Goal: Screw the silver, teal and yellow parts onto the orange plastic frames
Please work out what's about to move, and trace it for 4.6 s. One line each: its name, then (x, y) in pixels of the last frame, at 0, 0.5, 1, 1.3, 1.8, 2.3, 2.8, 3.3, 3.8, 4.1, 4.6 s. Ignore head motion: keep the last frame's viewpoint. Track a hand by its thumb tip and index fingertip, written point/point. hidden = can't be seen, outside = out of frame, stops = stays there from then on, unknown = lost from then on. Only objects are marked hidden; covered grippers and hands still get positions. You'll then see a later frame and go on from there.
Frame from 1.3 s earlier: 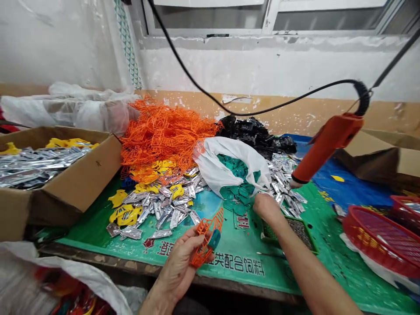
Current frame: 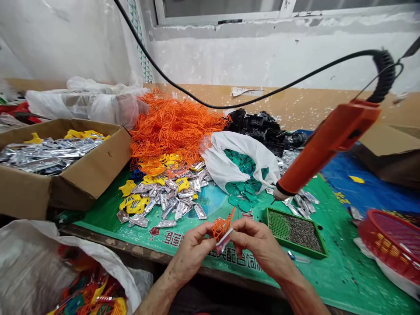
orange plastic frame with teal canopy: (220, 229) (225, 231) (232, 238) (238, 248) (240, 253) (239, 251) (242, 242) (238, 238) (238, 236) (236, 236) (235, 239)
silver plastic side panel: (224, 240) (230, 243) (237, 259) (247, 271) (249, 274) (246, 269) (245, 254) (239, 253) stops
left hand: (219, 240)/(229, 231) (228, 257)/(239, 241) (233, 268)/(245, 255) (233, 275)/(251, 271) (229, 278)/(256, 274) (228, 272)/(248, 270) (228, 258)/(240, 254) (225, 254)/(235, 258) (229, 255)/(237, 260) (227, 255)/(235, 260) (226, 253)/(236, 251)
right hand: (229, 232)/(229, 235) (234, 243)/(232, 239) (246, 259)/(238, 251) (251, 273)/(245, 261) (254, 281)/(246, 281) (252, 275)/(246, 272) (258, 264)/(250, 257) (257, 265)/(250, 256) (256, 261)/(250, 256) (254, 261)/(247, 255) (248, 261)/(242, 258)

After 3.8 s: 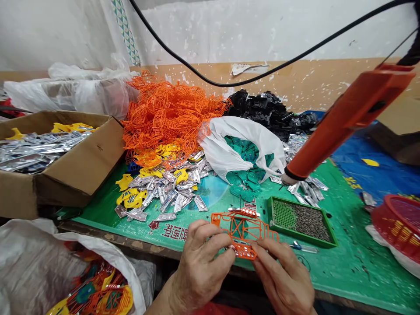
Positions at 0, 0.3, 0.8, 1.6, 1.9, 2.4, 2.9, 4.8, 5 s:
orange plastic frame with teal canopy: (240, 229) (238, 229) (236, 233) (238, 235) (237, 236) (246, 241) (231, 228) (250, 225) (253, 229)
silver plastic side panel: (241, 247) (240, 246) (239, 248) (238, 252) (242, 250) (250, 246) (232, 223) (249, 220) (254, 222)
left hand: (230, 251)/(239, 256) (227, 251)/(237, 256) (226, 248)/(237, 247) (228, 249)/(238, 254) (225, 250)/(231, 262) (249, 253)/(257, 268) (234, 227)/(238, 224) (254, 221)/(254, 232) (261, 224)/(260, 233)
right hand: (259, 255)/(252, 250) (258, 255)/(250, 249) (251, 256)/(245, 253) (251, 257)/(246, 256) (249, 256)/(244, 257) (263, 249)/(263, 237) unknown

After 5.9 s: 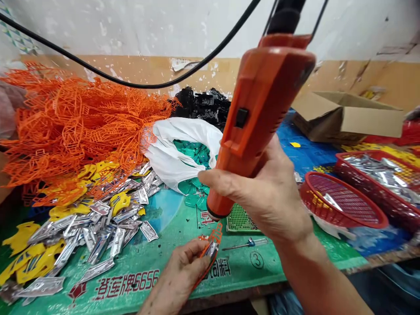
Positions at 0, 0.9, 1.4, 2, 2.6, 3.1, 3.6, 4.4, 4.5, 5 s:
orange plastic frame with teal canopy: (204, 253) (207, 254) (207, 251) (207, 251) (208, 251) (210, 252) (206, 261) (206, 262) (207, 261) (206, 265)
orange electric screwdriver: (253, 127) (275, 174) (275, 176) (277, 177) (277, 179) (299, 178) (279, 190) (280, 191) stops
right hand: (204, 165)/(227, 136) (240, 188)/(246, 187) (239, 189)/(245, 190) (240, 190)/(245, 191) (241, 192)/(246, 192) (255, 192)/(263, 167) (230, 211)/(243, 166) (227, 214)/(239, 173) (227, 213)/(237, 173) (219, 219)/(221, 198)

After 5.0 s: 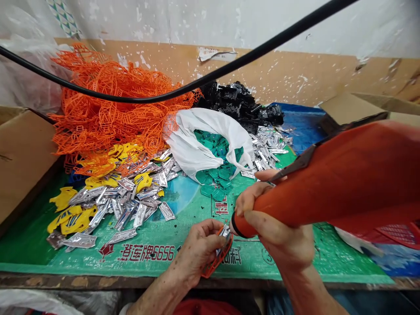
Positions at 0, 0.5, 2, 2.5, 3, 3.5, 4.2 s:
orange plastic frame with teal canopy: (220, 249) (222, 238) (222, 234) (219, 232) (222, 228) (222, 226) (224, 225)
silver plastic side panel: (224, 234) (224, 230) (221, 228) (221, 230) (223, 227) stops
orange electric screwdriver: (322, 188) (341, 181) (320, 184) (324, 182) (324, 204) (309, 198) (308, 199)
left hand: (230, 240)/(228, 235) (232, 233)/(229, 233) (226, 235)/(228, 226) (225, 243)/(220, 219) (229, 244)/(227, 237) (231, 242)/(229, 231) (233, 242)/(231, 231)
right hand: (245, 206)/(250, 187) (283, 190)/(302, 154) (266, 194)/(276, 198) (270, 191)/(280, 190) (289, 205)/(302, 160) (268, 207)/(278, 165) (263, 206)/(274, 167)

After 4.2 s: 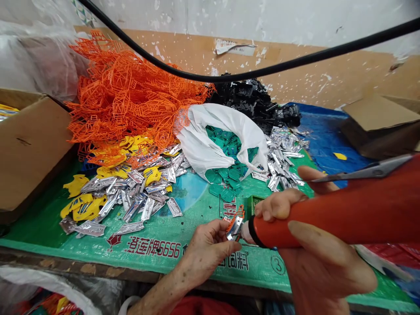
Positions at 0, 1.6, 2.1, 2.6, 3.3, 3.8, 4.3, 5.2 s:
orange plastic frame with teal canopy: (233, 227) (227, 234) (193, 230) (175, 229) (201, 236) (204, 237) (216, 232) (211, 231)
silver plastic side panel: (235, 228) (222, 233) (179, 228) (162, 234) (192, 238) (193, 239) hidden hidden
orange electric screwdriver: (341, 213) hidden (302, 173) stops
yellow plastic hood piece: hidden hidden (150, 176) (155, 156) (202, 216) (220, 221) (237, 237) (234, 237)
left hand: (243, 246)/(240, 234) (225, 234)/(224, 241) (184, 229)/(190, 225) (162, 212)/(176, 211) (185, 210)/(197, 211) (195, 229)/(195, 203) (208, 261)/(232, 234) (206, 263)/(234, 237)

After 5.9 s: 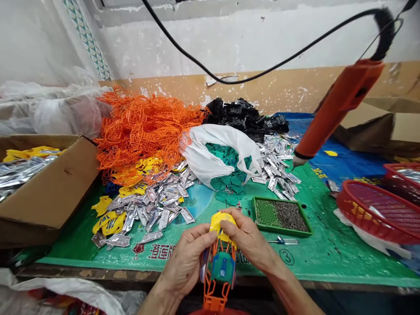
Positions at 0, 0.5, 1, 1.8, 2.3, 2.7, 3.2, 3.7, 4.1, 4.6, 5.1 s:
orange plastic frame with teal canopy: (220, 267) (222, 277) (224, 278) (227, 273) (234, 271) (234, 265) (238, 264) (239, 266) (239, 267) (239, 267) (242, 269)
silver plastic side panel: (204, 265) (207, 271) (208, 276) hidden hidden hidden hidden hidden hidden hidden hidden
orange electric screwdriver: (336, 108) (336, 108) (336, 108) (336, 108) (316, 119) (301, 138) (320, 171) (320, 174) (323, 175) (352, 165) (318, 171)
yellow plastic hood piece: (222, 226) (225, 236) (224, 236) (225, 235) (235, 237) (236, 233) (238, 231) (240, 233) (239, 233) (239, 233) (242, 235)
left hand: (220, 231)/(225, 233) (222, 228)/(229, 242) (229, 239)/(235, 244) (229, 238)/(234, 235) (239, 241)/(242, 247) (238, 236)/(240, 243) (241, 234)/(244, 242) (245, 236)/(246, 243) (244, 236)/(245, 245) (244, 236)/(247, 241) (248, 236)/(250, 243)
right hand: (221, 221)/(217, 221) (223, 231)/(223, 238) (226, 228)/(220, 236) (232, 241)/(229, 225) (289, 133)/(307, 111) (266, 155)/(271, 146) (280, 183)/(285, 184) (281, 185)/(287, 182) (280, 187)/(288, 184) (296, 180)/(304, 176) (275, 190)/(277, 181)

